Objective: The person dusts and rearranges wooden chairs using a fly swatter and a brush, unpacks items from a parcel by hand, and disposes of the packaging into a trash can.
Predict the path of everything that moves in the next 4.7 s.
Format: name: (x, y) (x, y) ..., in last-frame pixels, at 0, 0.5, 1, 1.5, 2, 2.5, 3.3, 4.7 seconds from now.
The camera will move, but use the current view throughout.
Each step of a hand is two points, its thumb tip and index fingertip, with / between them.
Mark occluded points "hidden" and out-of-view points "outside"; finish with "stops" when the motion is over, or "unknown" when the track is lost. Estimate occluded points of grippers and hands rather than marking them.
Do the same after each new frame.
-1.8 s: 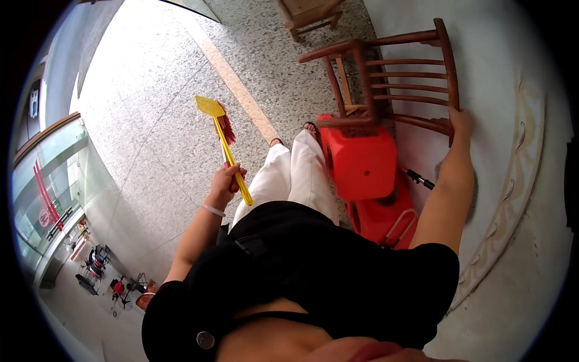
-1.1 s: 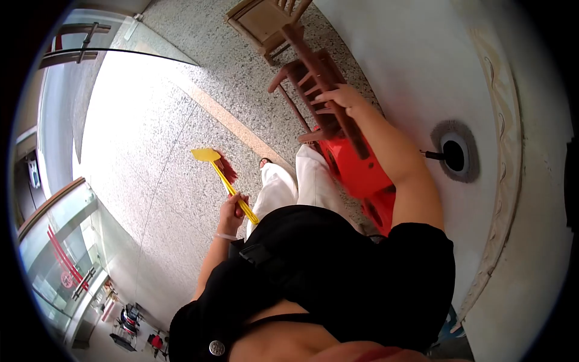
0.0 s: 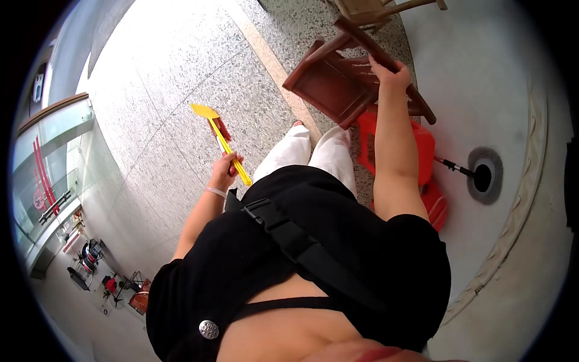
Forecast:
dark red wooden chair: (348, 83) (377, 76) (413, 80) stops
yellow fly swatter: (223, 142) (249, 137) (324, 108) (371, 68) (415, 28) (433, 45) (405, 98) hidden
red brush with metal handle: (221, 140) (249, 134) (325, 105) (368, 60) (310, 39) (244, 36) (289, 27) (374, 56)
left hand: (234, 152)/(233, 154) (263, 150)/(261, 152) (330, 131)/(329, 138) (378, 92)/(376, 97) (297, 66)/(294, 70) (250, 52)/(248, 55) (280, 50)/(279, 54) (361, 73)/(358, 78)
right hand: (395, 61)/(391, 55) (443, 67)/(438, 62) (484, 56)/(482, 52) (376, 101)/(372, 96) (411, 65)/(415, 56) (433, 70)/(433, 69) (399, 123)/(395, 121) (451, 141)/(451, 140)

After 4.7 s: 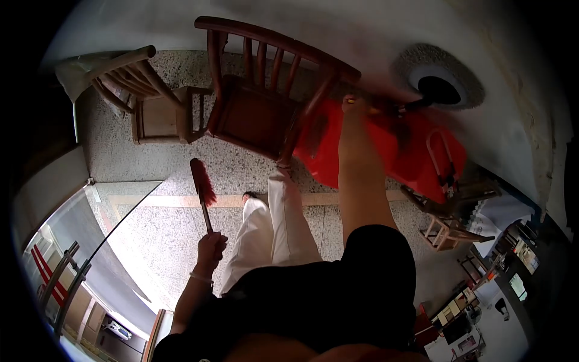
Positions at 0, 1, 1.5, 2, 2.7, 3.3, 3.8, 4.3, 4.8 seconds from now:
yellow fly swatter: hidden (338, 142) (246, 231) (202, 178) (248, 133) (234, 169) (243, 143) (262, 162) (265, 161)
red brush with metal handle: (204, 201) (198, 211) (157, 265) (156, 271) (140, 246) (120, 230) (129, 240) (127, 238) (131, 232)
left hand: (218, 235)/(222, 240) (218, 252)/(218, 251) (180, 283)/(183, 285) (173, 281)/(174, 283) (158, 264)/(164, 269) (139, 250)/(143, 256) (142, 259)/(147, 263) (141, 257)/(145, 264) (145, 253)/(151, 259)
right hand: (363, 90)/(362, 87) (333, 166)/(326, 166) (243, 252)/(242, 246) (209, 198)/(207, 191) (253, 185)/(253, 179) (232, 218)/(231, 215) (241, 176)/(243, 178) (256, 205)/(256, 203) (258, 197)/(253, 200)

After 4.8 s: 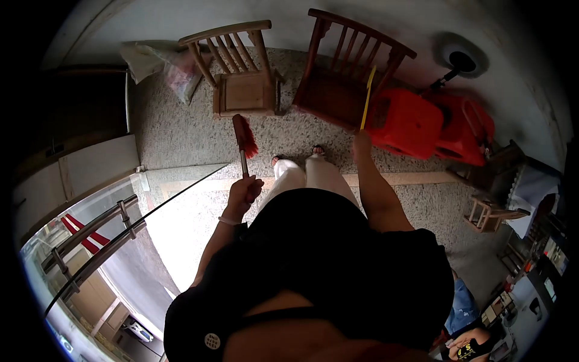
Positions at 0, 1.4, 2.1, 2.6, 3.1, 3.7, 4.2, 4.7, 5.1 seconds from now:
yellow fly swatter: (367, 101) (335, 108) (350, 114) (348, 91) (339, 114) (291, 114) (335, 91) (330, 102) (328, 101)
red brush with metal handle: (243, 150) (237, 161) (237, 165) (230, 163) (224, 178) (220, 173) (226, 168) (237, 165) (241, 162)
left hand: (253, 175)/(258, 181) (249, 183)/(253, 188) (248, 186)/(253, 191) (245, 187)/(250, 194) (240, 197)/(244, 202) (232, 192)/(236, 197) (237, 188)/(243, 194) (247, 187)/(252, 192) (252, 187)/(254, 190)
right hand: (362, 130)/(356, 134) (338, 140)/(340, 138) (348, 143)/(346, 143) (345, 113)/(339, 113) (332, 131)/(327, 136) (314, 137)/(312, 140) (336, 118)/(334, 118) (329, 128)/(323, 126) (330, 122)/(324, 126)

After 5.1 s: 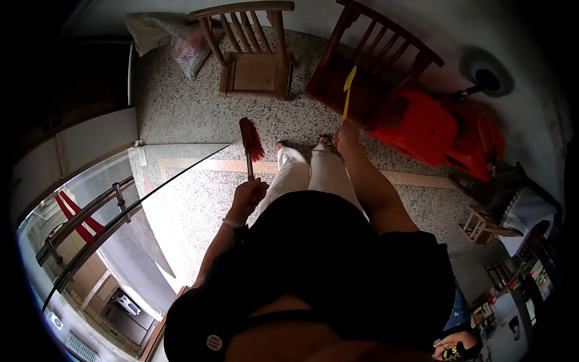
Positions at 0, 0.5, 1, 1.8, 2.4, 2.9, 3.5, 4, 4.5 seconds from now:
yellow fly swatter: (347, 98) (362, 72) (327, 94) (316, 126) (325, 124) (346, 137) (348, 120) (344, 94) (346, 119)
red brush with metal handle: (249, 153) (248, 152) (247, 148) (254, 150) (235, 149) (214, 158) (186, 143) (184, 155) (185, 136)
left hand: (258, 180)/(260, 184) (256, 178)/(260, 182) (256, 174)/(262, 179) (262, 172)/(265, 176) (238, 169)/(238, 170) (226, 170)/(226, 170) (203, 145)/(204, 145) (196, 161)/(198, 161) (196, 138)/(197, 138)
right hand: (347, 120)/(340, 123) (354, 94)/(350, 99) (329, 120)/(326, 125) (335, 155)/(331, 160) (315, 172)/(317, 179) (339, 179)/(341, 185) (346, 158)/(348, 164) (342, 130)/(345, 137) (336, 153)/(337, 159)

